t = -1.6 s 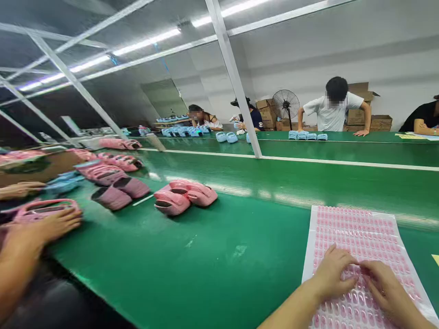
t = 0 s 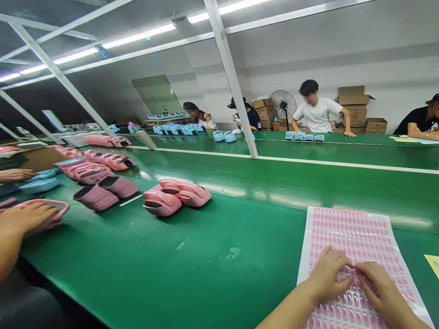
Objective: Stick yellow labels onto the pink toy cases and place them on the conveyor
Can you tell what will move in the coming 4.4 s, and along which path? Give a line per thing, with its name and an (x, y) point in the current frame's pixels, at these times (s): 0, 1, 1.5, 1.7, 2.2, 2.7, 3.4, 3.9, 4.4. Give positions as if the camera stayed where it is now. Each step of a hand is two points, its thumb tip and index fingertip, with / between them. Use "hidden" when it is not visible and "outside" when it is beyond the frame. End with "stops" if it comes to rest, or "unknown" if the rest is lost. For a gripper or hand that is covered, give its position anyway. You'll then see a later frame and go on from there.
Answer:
left hand: (353, 283)/(355, 270) (352, 281)/(355, 270) (351, 282)/(355, 270) (351, 282)/(354, 270) (351, 281)/(353, 269) (351, 279)/(353, 251) (350, 282)/(354, 248) (351, 282)/(356, 257) (352, 277)/(352, 263)
right hand: (359, 279)/(349, 270) (359, 280)/(349, 269) (359, 279)/(349, 269) (359, 279)/(349, 269) (359, 279)/(349, 268) (358, 281)/(347, 268) (359, 279)/(350, 257) (359, 281)/(349, 259) (358, 282)/(346, 265)

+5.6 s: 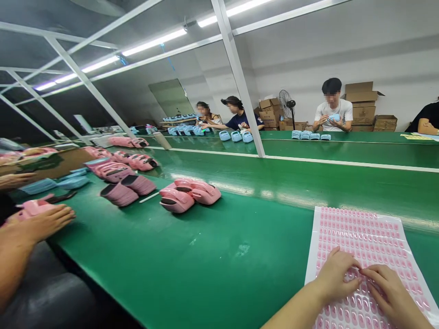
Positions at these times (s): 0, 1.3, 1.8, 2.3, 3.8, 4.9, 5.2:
left hand: (363, 283)/(363, 272) (364, 281)/(361, 266) (366, 283)/(366, 257) (365, 279)/(365, 257) (361, 279)/(362, 265) stops
right hand: (366, 286)/(357, 275) (366, 283)/(357, 268) (369, 282)/(359, 266) unknown

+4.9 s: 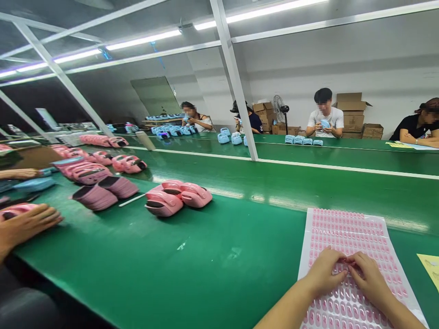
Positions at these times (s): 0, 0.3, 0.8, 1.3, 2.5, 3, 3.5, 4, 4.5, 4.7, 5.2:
yellow label sheet: (432, 269) (432, 269) (432, 269) (432, 269) (432, 269) (432, 269) (432, 269) (432, 269) outside outside outside
left hand: (347, 274)/(349, 262) (346, 275)/(350, 262) (346, 274)/(350, 263) (346, 275)/(349, 263) (343, 274)/(347, 245) (339, 267)/(345, 250) (338, 257)/(339, 257) (342, 258)/(343, 259) stops
right hand: (348, 265)/(343, 265) (349, 265)/(343, 265) (348, 266)/(343, 265) (348, 265)/(343, 265) (348, 264)/(341, 245) (345, 263)/(336, 247) (365, 254)/(364, 232) outside outside outside outside

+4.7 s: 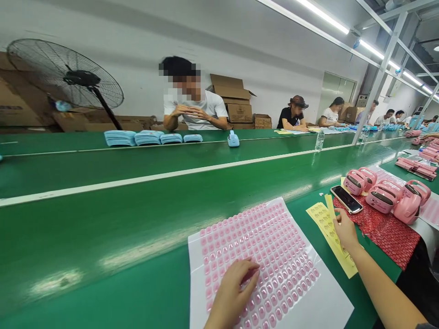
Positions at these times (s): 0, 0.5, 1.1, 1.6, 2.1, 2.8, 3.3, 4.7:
yellow label sheet: (334, 222) (344, 212) (363, 203) (342, 216) (327, 210) (308, 207) (307, 209) (312, 213)
left hand: (257, 272)/(259, 271) (258, 272)/(259, 272) (256, 273)/(257, 267) (316, 253)/(314, 234) (323, 232)/(316, 241) (312, 223)/(314, 223) (313, 224)/(315, 220) (318, 226)/(321, 221)
right hand: (335, 219)/(332, 212) (341, 210)/(342, 216) (362, 208)/(360, 206) (328, 226)/(328, 229) (332, 246)/(330, 248) (340, 243)/(338, 244) (338, 253)/(335, 239) (336, 250)/(331, 228)

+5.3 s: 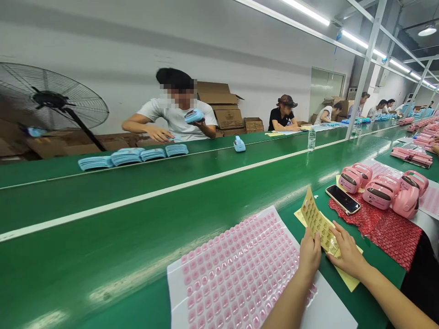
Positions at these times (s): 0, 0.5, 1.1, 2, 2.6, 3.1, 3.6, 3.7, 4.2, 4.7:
yellow label sheet: (317, 222) (302, 224) (278, 302) (270, 300) (270, 304) stops
left hand: (317, 232)/(319, 225) (307, 236)/(311, 232) (250, 315)/(258, 293) (268, 323)/(264, 284) (268, 328)/(262, 281) outside/(265, 287) (260, 326)/(251, 280) (260, 326)/(252, 280) (258, 325)/(261, 289) (258, 323)/(260, 286)
right hand: (331, 251)/(327, 229) (319, 233)/(316, 221) (294, 286)/(283, 265) (279, 296)/(269, 270) (276, 309)/(265, 289) (273, 312)/(263, 290) (272, 311)/(261, 292) (270, 312)/(260, 293) (267, 313)/(257, 295) (267, 312)/(256, 292)

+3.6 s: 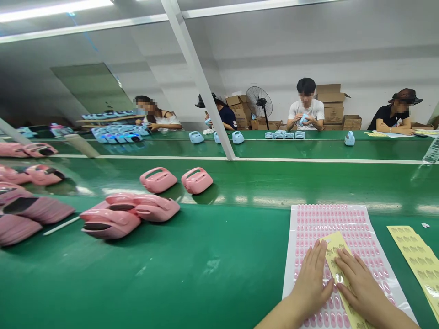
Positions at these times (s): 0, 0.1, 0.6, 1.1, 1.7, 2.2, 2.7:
left hand: (327, 282)/(328, 245) (326, 282)/(329, 245) (325, 281)/(332, 257) (326, 279)/(332, 256) (325, 273)/(327, 251) (327, 273)/(322, 248) (330, 279)/(328, 254)

